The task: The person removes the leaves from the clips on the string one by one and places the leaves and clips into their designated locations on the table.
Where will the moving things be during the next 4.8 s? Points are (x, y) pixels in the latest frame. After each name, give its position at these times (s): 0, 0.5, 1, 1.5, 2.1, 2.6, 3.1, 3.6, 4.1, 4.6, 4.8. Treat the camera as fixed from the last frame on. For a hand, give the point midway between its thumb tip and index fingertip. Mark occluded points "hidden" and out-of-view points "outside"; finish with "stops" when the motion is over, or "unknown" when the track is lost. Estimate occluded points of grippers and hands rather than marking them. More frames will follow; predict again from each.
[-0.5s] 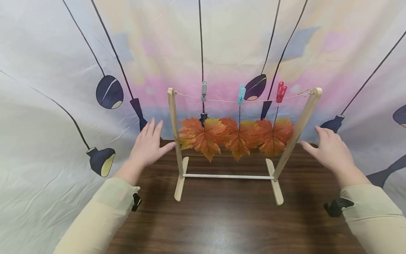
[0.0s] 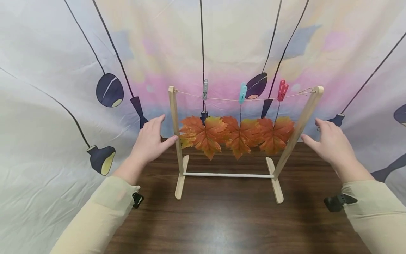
left hand: (165, 126) (171, 125) (178, 123) (185, 122) (193, 117) (196, 115) (199, 113) stops
right hand: (305, 126) (305, 122) (297, 121) (285, 120) (269, 113) (261, 105) (250, 101) (234, 97) (221, 97) (208, 93) (206, 90)

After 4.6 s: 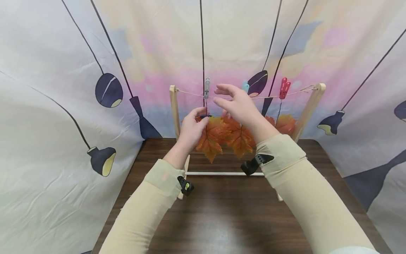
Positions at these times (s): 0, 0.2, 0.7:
right hand: (209, 91) (207, 89) (204, 84)

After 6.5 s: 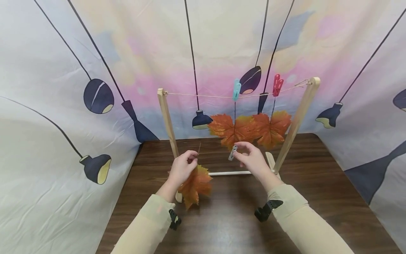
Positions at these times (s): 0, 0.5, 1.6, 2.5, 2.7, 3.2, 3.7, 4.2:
orange maple leaf: (194, 183) (191, 187) (180, 187) (181, 193) (181, 193) (183, 197) stops
gray clothespin: (233, 153) (242, 155) (254, 165) (258, 173) (258, 175) (259, 180) (261, 185) (262, 187)
left hand: (192, 158) (190, 160) (189, 167) (187, 174) (188, 177) (190, 181) stops
right hand: (229, 149) (239, 153) (253, 162) (256, 172) (257, 174) (259, 181) (260, 185) (263, 189)

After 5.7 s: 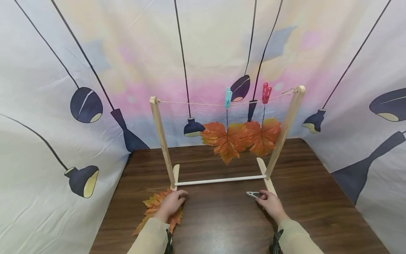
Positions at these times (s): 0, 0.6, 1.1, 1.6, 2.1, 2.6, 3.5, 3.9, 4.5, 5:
orange maple leaf: (162, 209) (166, 221) stops
left hand: (182, 198) (182, 191) (182, 186) (181, 181) (179, 175) (182, 172) (185, 164) (185, 159) (185, 153) (187, 148)
right hand: (254, 197) (256, 194) (259, 187) (261, 178) (265, 174) (265, 170) (258, 164) (257, 160) (257, 154) (254, 144)

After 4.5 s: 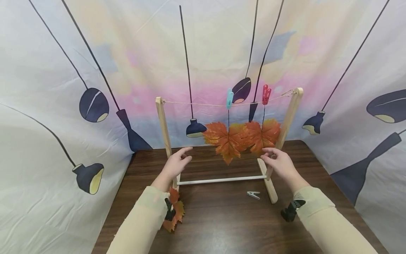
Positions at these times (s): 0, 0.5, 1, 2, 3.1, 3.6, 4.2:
left hand: (187, 152) (189, 147) (190, 144) (191, 136) (196, 129) (203, 128) (213, 123)
right hand: (257, 154) (255, 144) (256, 141) (258, 129) (253, 115) (248, 105) (238, 98)

